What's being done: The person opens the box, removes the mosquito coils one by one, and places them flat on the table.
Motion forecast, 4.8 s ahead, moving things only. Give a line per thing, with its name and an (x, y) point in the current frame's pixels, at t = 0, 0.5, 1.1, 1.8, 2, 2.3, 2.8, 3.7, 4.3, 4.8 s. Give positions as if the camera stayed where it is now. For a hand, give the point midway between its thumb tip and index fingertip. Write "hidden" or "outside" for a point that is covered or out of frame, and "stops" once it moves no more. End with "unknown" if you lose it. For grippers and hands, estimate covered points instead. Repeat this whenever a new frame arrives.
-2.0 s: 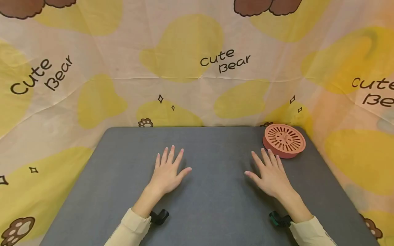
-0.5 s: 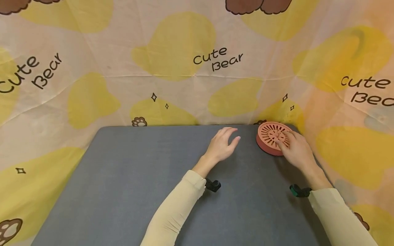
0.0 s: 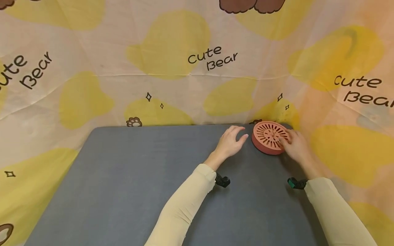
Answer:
round pink-red box base: (270, 141) (270, 141) (270, 141) (261, 144) (259, 144) (254, 145) (244, 146) (228, 151) (213, 156) (205, 160)
pink slotted round lid: (272, 135) (272, 135) (271, 136) (262, 137) (259, 138) (255, 139) (244, 142) (227, 146) (214, 151) (205, 156)
left hand: (244, 132) (250, 134) (256, 136) (247, 136) (244, 136) (239, 137) (229, 139) (212, 144) (198, 150) (188, 154)
right hand: (281, 133) (282, 134) (280, 137) (271, 139) (269, 139) (265, 140) (254, 142) (238, 146) (225, 150) (215, 155)

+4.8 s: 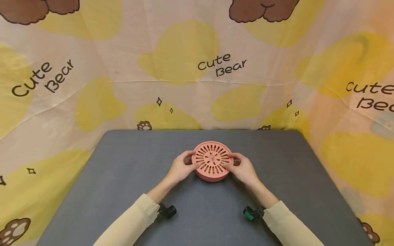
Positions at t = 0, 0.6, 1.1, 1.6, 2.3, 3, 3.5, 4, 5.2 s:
round pink-red box base: (212, 164) (204, 170) stops
pink slotted round lid: (212, 159) (204, 165) (203, 165) (202, 165) (203, 165) (204, 164) (215, 159) (227, 153) (236, 142)
left hand: (196, 158) (188, 164) stops
right hand: (223, 159) (215, 165) (219, 161) (205, 160) (197, 160) (200, 159) (210, 155) (222, 148) (233, 136)

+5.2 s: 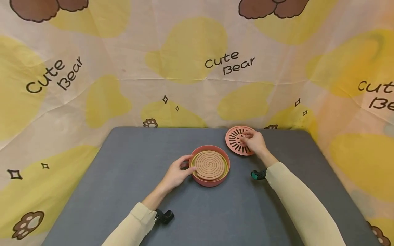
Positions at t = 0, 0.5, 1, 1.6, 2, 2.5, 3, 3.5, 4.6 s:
right hand: (240, 135) (240, 137) (240, 135) (224, 136) (212, 144) (204, 149) (201, 154) (201, 158) (204, 155)

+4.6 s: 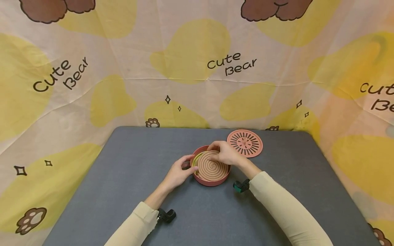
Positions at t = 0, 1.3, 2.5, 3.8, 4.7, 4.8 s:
tan spiral mosquito coil: (213, 166) (229, 158) (271, 152) (281, 153) stops
right hand: (205, 155) (225, 145) (272, 140) (286, 145) (284, 140) (281, 140)

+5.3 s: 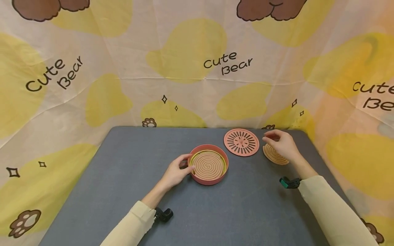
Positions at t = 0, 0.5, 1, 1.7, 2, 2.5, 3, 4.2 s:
right hand: (263, 137) (245, 142) (232, 145) (215, 148) (209, 150) (202, 154) (199, 158) (202, 154)

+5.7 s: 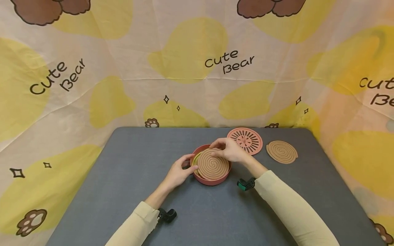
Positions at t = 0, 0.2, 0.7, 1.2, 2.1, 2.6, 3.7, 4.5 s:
tan spiral mosquito coil: (213, 164) (215, 161) (229, 157) (246, 159) (264, 167) stops
right hand: (208, 151) (212, 148) (228, 144) (247, 145) (266, 155) (267, 159) (248, 152) (218, 150)

